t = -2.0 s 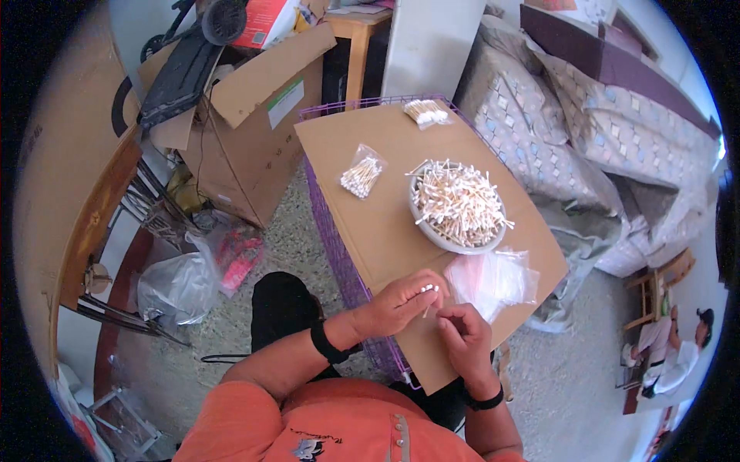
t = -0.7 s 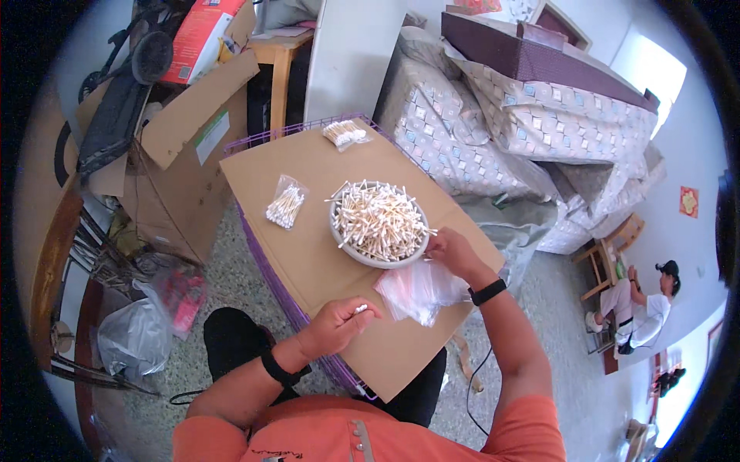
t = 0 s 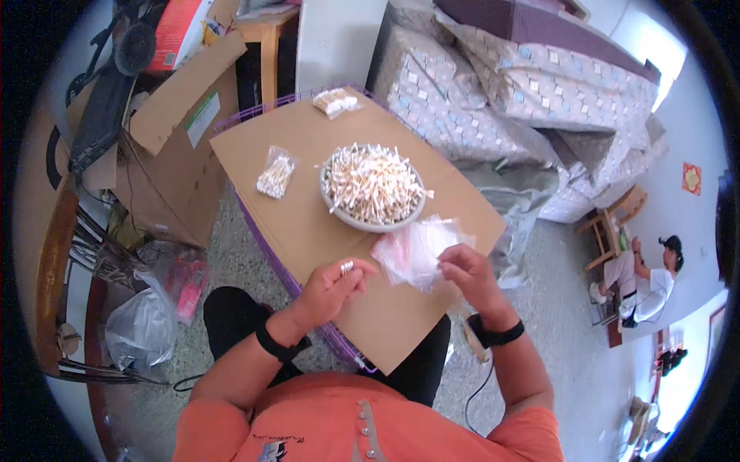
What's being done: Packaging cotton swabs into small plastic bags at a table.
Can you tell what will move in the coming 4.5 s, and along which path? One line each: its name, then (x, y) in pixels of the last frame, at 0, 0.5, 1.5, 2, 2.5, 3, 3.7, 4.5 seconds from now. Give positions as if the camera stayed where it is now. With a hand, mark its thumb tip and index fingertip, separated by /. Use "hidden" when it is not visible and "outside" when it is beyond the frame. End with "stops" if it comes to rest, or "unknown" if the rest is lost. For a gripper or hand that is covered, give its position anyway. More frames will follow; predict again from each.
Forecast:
small bunch of cotton swabs: (346, 269) (341, 261) (368, 289) (353, 273) (345, 269) (352, 272) (348, 267) (344, 265)
single cotton swab: (441, 267) (372, 277) (390, 284) (375, 286) (368, 281) (365, 287) (362, 284) (360, 283)
left hand: (361, 274)/(374, 274) (360, 265)/(373, 266) (378, 293)/(376, 288) (371, 281)/(376, 281) (364, 278)/(372, 276) (365, 276)/(376, 280) (361, 270)/(372, 281) (356, 267)/(368, 279)
right hand: (443, 265)/(441, 263) (382, 291)/(377, 286) (388, 290)/(393, 285) (371, 296)/(379, 293) (371, 297)/(375, 292) (371, 301)/(375, 293) (427, 273)/(428, 260) (442, 228)/(440, 224)

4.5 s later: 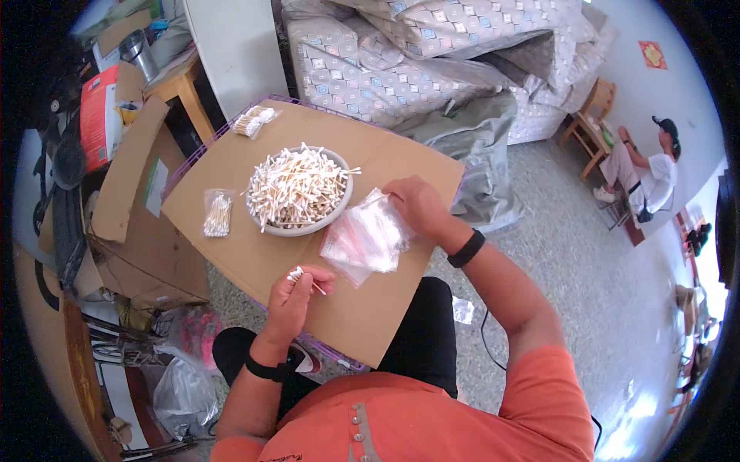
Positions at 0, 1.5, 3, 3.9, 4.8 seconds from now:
small bunch of cotton swabs: (296, 276) (301, 273) (328, 285) (317, 286) (311, 280)
single cotton swab: hidden (344, 276) (368, 273) (344, 286) (336, 285)
left hand: (307, 274)/(327, 281) (321, 277)/(330, 272) (345, 286)/(344, 283) (339, 285)/(345, 282) (327, 278)/(335, 280)
right hand: (391, 199)/(388, 196) (357, 282)/(358, 276) (362, 283)/(359, 275) (351, 297)/(355, 289) (371, 283)/(373, 273)

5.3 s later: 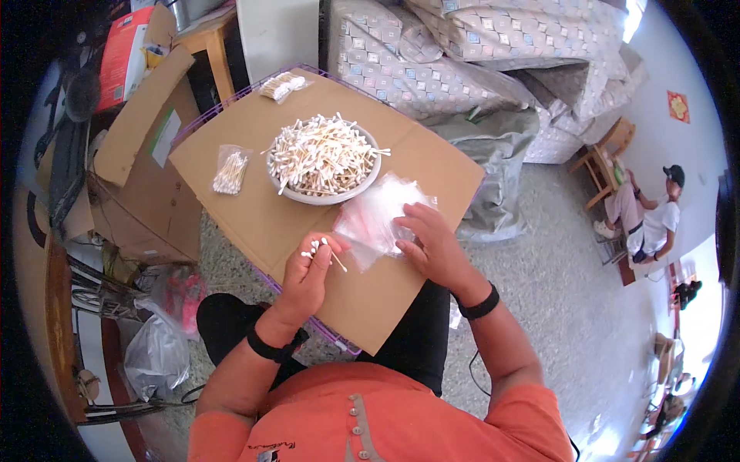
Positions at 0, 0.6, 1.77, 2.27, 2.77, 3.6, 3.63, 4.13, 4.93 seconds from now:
small bunch of cotton swabs: (316, 249) (310, 246) (315, 246) (314, 245) (313, 245) (289, 232) (290, 232) (289, 233) (326, 252)
stack of empty clear zip bags: (383, 218) (381, 218) (392, 197) (411, 170) (420, 157) (420, 166) stops
single cotton swab: hidden hidden hidden hidden hidden hidden hidden (343, 156) (366, 243)
left hand: (327, 245)/(337, 253) (321, 241)/(333, 250) (325, 243)/(336, 250) (326, 243)/(336, 249) (324, 241)/(335, 250) (302, 227)/(314, 231) (302, 228)/(315, 232) (301, 226)/(317, 232) (349, 254)/(354, 248)
right hand: (401, 246)/(402, 222) (377, 259)/(359, 236) (389, 234)/(377, 206) (407, 192)/(399, 178) (419, 178)/(412, 158) (330, 170)/(321, 161) (331, 168)/(322, 161) (340, 163)/(339, 157) (382, 243)/(383, 237)

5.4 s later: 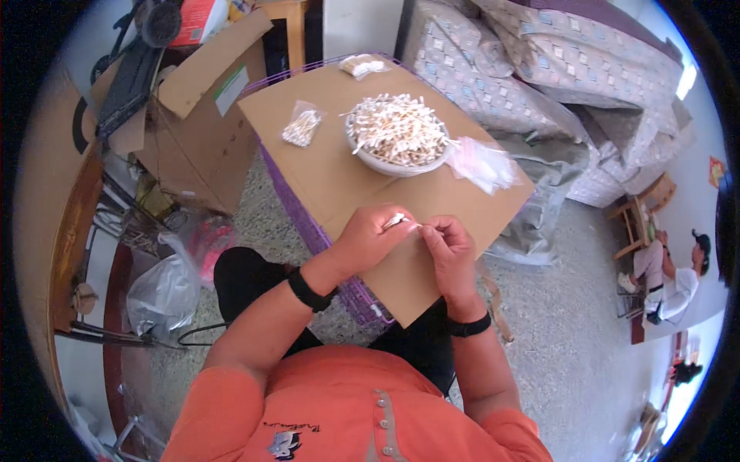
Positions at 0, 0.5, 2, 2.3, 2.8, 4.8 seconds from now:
small bunch of cotton swabs: (393, 221) (392, 223) (367, 216) (370, 220) (368, 220) (362, 266)
single cotton swab: (420, 225) (416, 228) (400, 232) (400, 232) (398, 231) hidden
left hand: (411, 223)/(409, 223) (409, 222)/(409, 223) (395, 224)/(401, 225) (399, 228)/(405, 227) (397, 229)/(405, 227) (382, 270)/(399, 285)
right hand: (425, 229)/(426, 225) (420, 233)/(422, 228) (405, 242)/(407, 242) stops

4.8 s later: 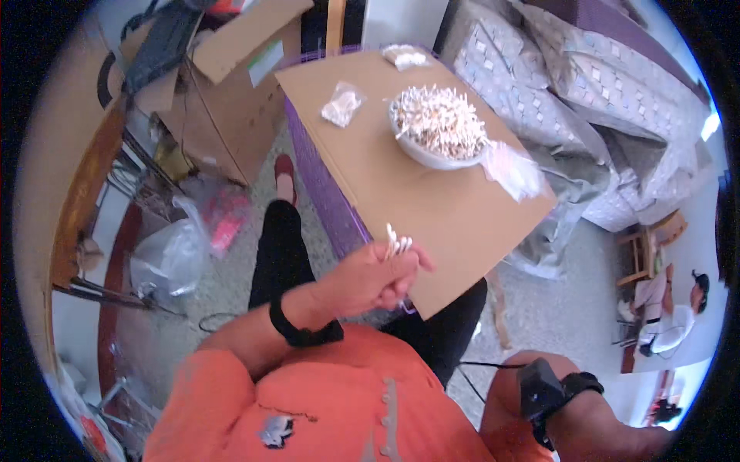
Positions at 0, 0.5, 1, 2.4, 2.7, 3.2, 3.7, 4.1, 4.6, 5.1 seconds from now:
small bunch of cotton swabs: (397, 245) (399, 271) (413, 257) (425, 222) (428, 223) (431, 228) (444, 242) (434, 239) (455, 229) (452, 227)
small clear bag partly filled with swabs: (342, 105) (342, 105) (342, 105) (342, 105) (342, 105) (342, 105) (335, 108) (347, 160) (406, 200) (415, 212)
left hand: (417, 251)/(431, 268) (420, 289)/(428, 302) (429, 274)/(435, 287) (416, 225)/(427, 239) (417, 226)/(422, 242) (394, 195)/(397, 193) (334, 114)/(322, 107) (332, 164)/(337, 156) (393, 202)/(402, 190) (424, 202)/(419, 201)

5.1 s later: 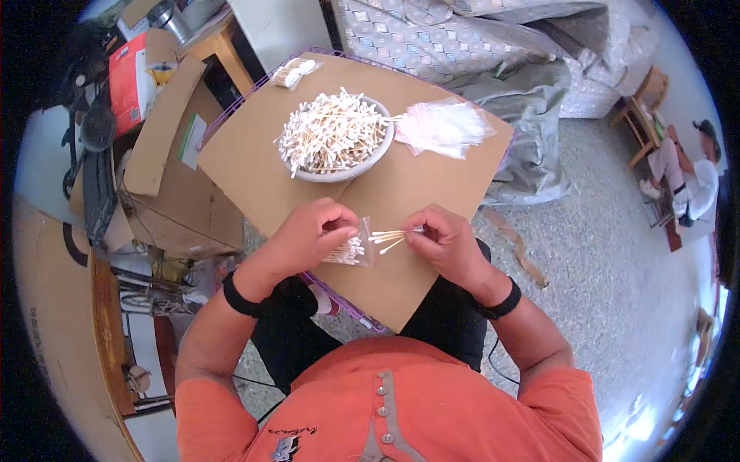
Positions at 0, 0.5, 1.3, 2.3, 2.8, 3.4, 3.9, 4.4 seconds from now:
small clear bag partly filled with swabs: (346, 245) (352, 243) (369, 266) (305, 283) (299, 273) (304, 261) (258, 234) (253, 179)
left hand: (351, 230)/(350, 228) (345, 225)/(346, 225) (370, 231)/(372, 234) (320, 236)/(330, 236) (315, 229)/(326, 228) (313, 224)/(324, 222) (250, 210)/(261, 208) (252, 154)/(256, 155)
right hand: (410, 236)/(410, 231) (415, 231)/(414, 224) (409, 241)/(407, 234) (343, 255)/(333, 244) (353, 266)/(328, 232) (360, 258)/(336, 227) (394, 239)/(379, 219) (413, 250)/(407, 238)

